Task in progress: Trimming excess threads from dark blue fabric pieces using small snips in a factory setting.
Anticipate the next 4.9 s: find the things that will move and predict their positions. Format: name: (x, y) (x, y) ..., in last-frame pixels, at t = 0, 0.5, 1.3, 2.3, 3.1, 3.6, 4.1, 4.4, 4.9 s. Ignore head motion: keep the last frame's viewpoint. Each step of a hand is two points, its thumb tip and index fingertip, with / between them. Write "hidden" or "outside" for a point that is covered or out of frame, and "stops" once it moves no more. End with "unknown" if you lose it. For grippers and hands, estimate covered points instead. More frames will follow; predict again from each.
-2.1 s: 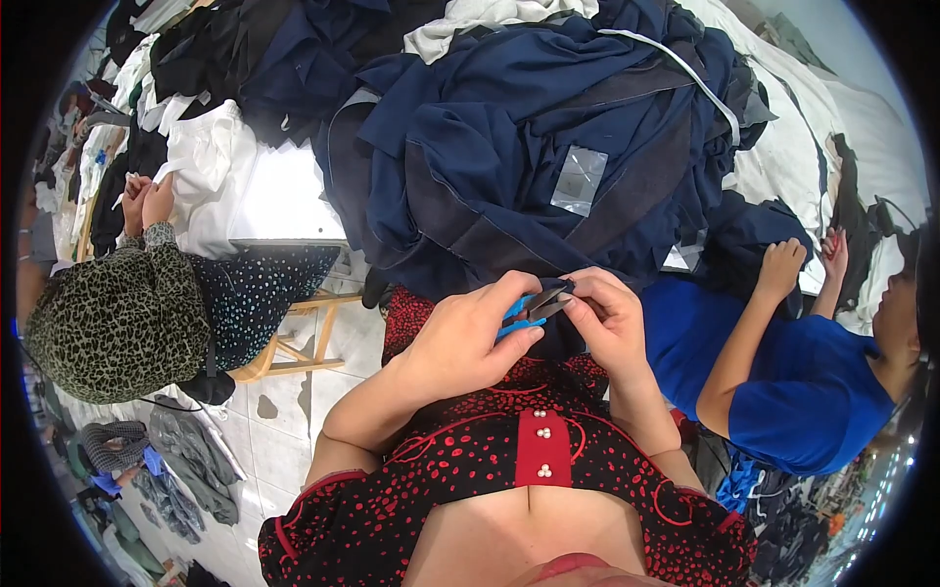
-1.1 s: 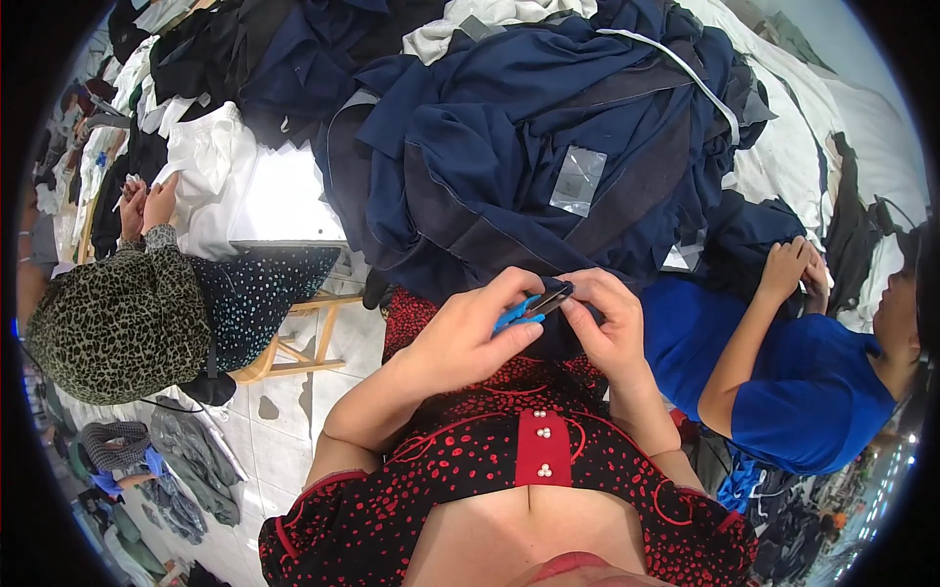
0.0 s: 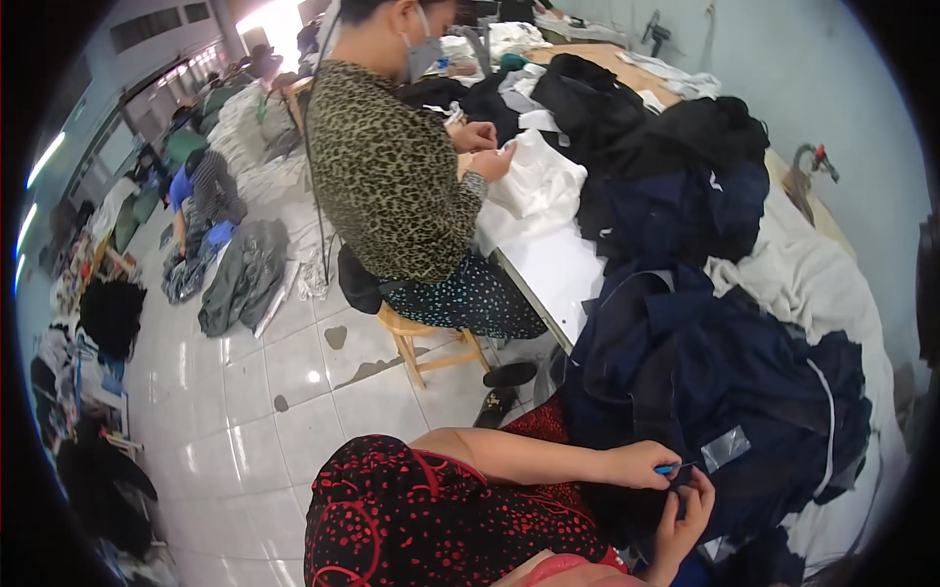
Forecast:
blue-handled thread snips: (667, 470) (672, 453) (697, 478) (653, 450) (643, 458) (650, 447) (642, 453) (633, 490) (630, 508)
dark blue fabric piece: (654, 496) (662, 490) (654, 505) (630, 479) (643, 488) (642, 482) (644, 484) (656, 489) (662, 484)
left hand: (663, 487)/(664, 478) (672, 479)/(674, 472) (691, 488)/(691, 482) (662, 466)/(662, 460) (649, 473)/(663, 457) (649, 465)/(663, 435) (651, 466)/(658, 456) (637, 503)/(647, 487) (630, 518)/(661, 496)
right hand: (675, 497)/(678, 493) (684, 485)/(686, 484) (682, 500)/(688, 480) (646, 500)/(653, 496) (655, 490)/(649, 486) (659, 486)/(651, 482) (663, 489)/(658, 486) (669, 498)/(669, 491) (684, 503)/(682, 497)

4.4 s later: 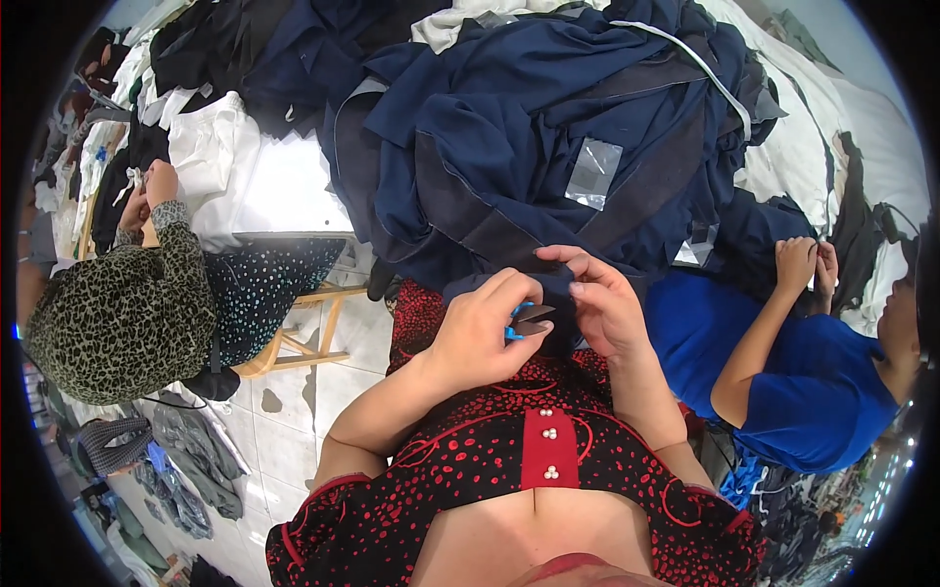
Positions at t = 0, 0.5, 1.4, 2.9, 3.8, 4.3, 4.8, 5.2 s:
blue-handled thread snips: (521, 321) (543, 333) (510, 276) (501, 259) (502, 239) (525, 323) stops
dark blue fabric piece: (546, 295) (550, 281) (550, 296) (538, 313) (537, 311) (557, 296) (550, 291) (549, 293)
left hand: (541, 327)/(532, 306) (556, 337)/(561, 293) (542, 273)/(540, 269) (542, 281)/(541, 263) (521, 257)/(512, 220) (537, 343)/(525, 299) stops
right hand: (572, 289)/(564, 283) (595, 280)/(586, 275) (578, 281)/(579, 281) (560, 325)/(571, 324) (564, 310)/(574, 317) (557, 306)/(565, 308) stops

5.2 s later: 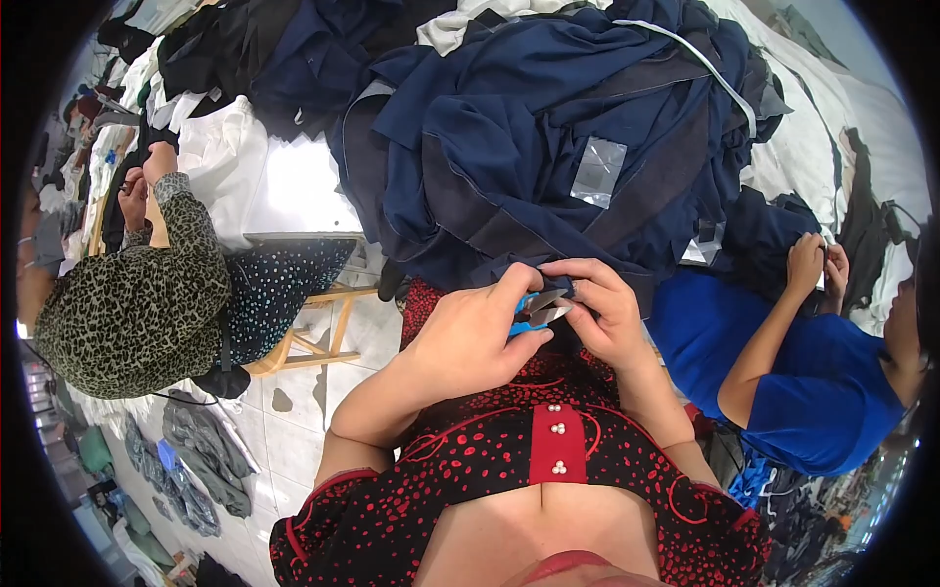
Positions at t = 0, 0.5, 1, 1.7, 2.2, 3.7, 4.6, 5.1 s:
blue-handled thread snips: (530, 313) (536, 315) (543, 312) (543, 307) (542, 309) (520, 279) (515, 272) (533, 309)
left hand: (542, 336)/(528, 292) (550, 334)/(535, 295) (555, 328)/(542, 294) (558, 320)/(546, 301) (560, 321)/(550, 304) (542, 277)/(537, 271) (547, 270)/(537, 261) (540, 332)/(556, 280)
right hand: (561, 305)/(565, 303) (562, 303)/(568, 293) (564, 301)/(569, 288) (566, 297)/(570, 286) (568, 296)/(574, 288) (590, 317)/(579, 312) (577, 302)/(566, 309) (576, 288)/(566, 282)

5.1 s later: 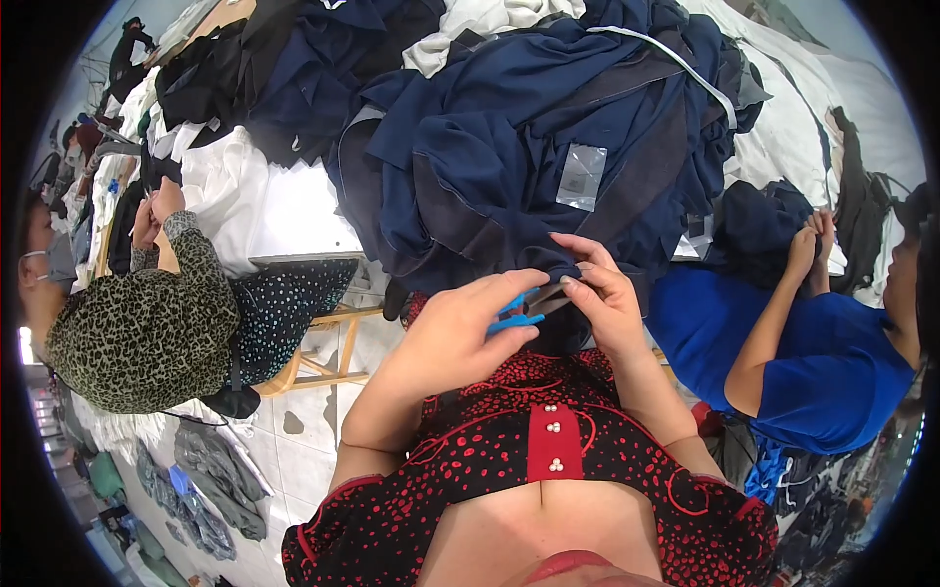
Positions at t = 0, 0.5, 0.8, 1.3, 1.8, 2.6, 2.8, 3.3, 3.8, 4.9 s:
blue-handled thread snips: (521, 308) (520, 304) (523, 304) (522, 305) (522, 305) (536, 305) (533, 302) (531, 299) (534, 301) (541, 293)
left hand: (530, 330)/(541, 279) (532, 325)/(527, 285) (533, 323)/(529, 284) (538, 323)/(524, 282) (536, 323)/(519, 284) (550, 322)/(533, 282) (547, 318)/(534, 282) (544, 309)/(535, 287) (547, 311)/(540, 290) (549, 305)/(546, 290)

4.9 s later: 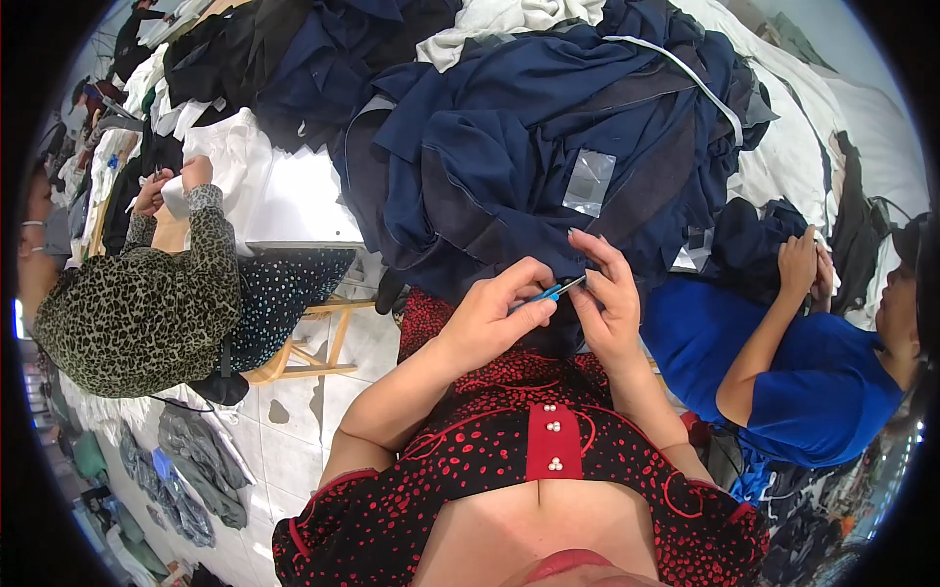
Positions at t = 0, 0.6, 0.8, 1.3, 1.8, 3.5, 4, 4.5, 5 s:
blue-handled thread snips: (546, 296) (525, 291) (527, 295) (524, 282) (519, 276) (502, 262) (542, 344) (538, 257) (543, 257)
dark blue fabric piece: (560, 311) (557, 314) (559, 313) (556, 313) (552, 310) (538, 304) (567, 298) (568, 304) (572, 307)
left hand: (554, 308)/(551, 293) (552, 299)/(539, 290) (554, 304)/(540, 299) (543, 294)/(536, 284) (544, 282)/(534, 280) (526, 265)/(517, 259) (553, 346)/(561, 332) (570, 281)/(585, 246) (571, 278)/(563, 274)
right hand: (570, 288)/(569, 277) (575, 301)/(575, 302) (576, 308)/(577, 312) (585, 302)/(571, 309) (584, 308)/(566, 311) (563, 312)/(565, 318) (588, 288)/(577, 270) (603, 295)/(588, 280) (600, 295)/(577, 291)

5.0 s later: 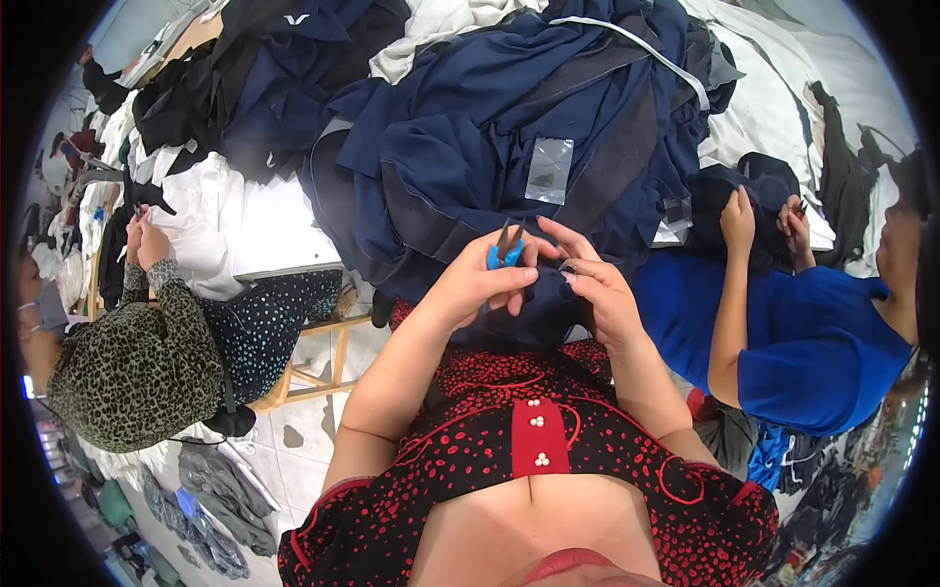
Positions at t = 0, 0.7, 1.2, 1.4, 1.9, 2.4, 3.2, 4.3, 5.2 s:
blue-handled thread snips: (504, 255) (507, 270) (493, 272) (486, 271) (476, 273) (471, 272) (453, 256) (442, 255) (447, 263)
dark blue fabric piece: (540, 301) (533, 310) (529, 314) (532, 313) (525, 312) (518, 313) (496, 306) (502, 289) (494, 302)
left hand: (534, 272)/(527, 269) (539, 287)/(532, 280) (526, 288)/(521, 279) (521, 291)/(516, 282) (514, 293)/(508, 285) (506, 293)/(501, 282) (486, 272)/(486, 263) (477, 274)/(475, 264) (480, 285)/(479, 273)
right hand: (569, 285)/(546, 284) (553, 272)/(551, 269) (547, 272)/(545, 280) (588, 236)/(557, 248) (597, 240)/(570, 237) (557, 276)/(542, 252) (521, 305)/(504, 265) (543, 233)/(524, 234) (517, 296)/(511, 280)

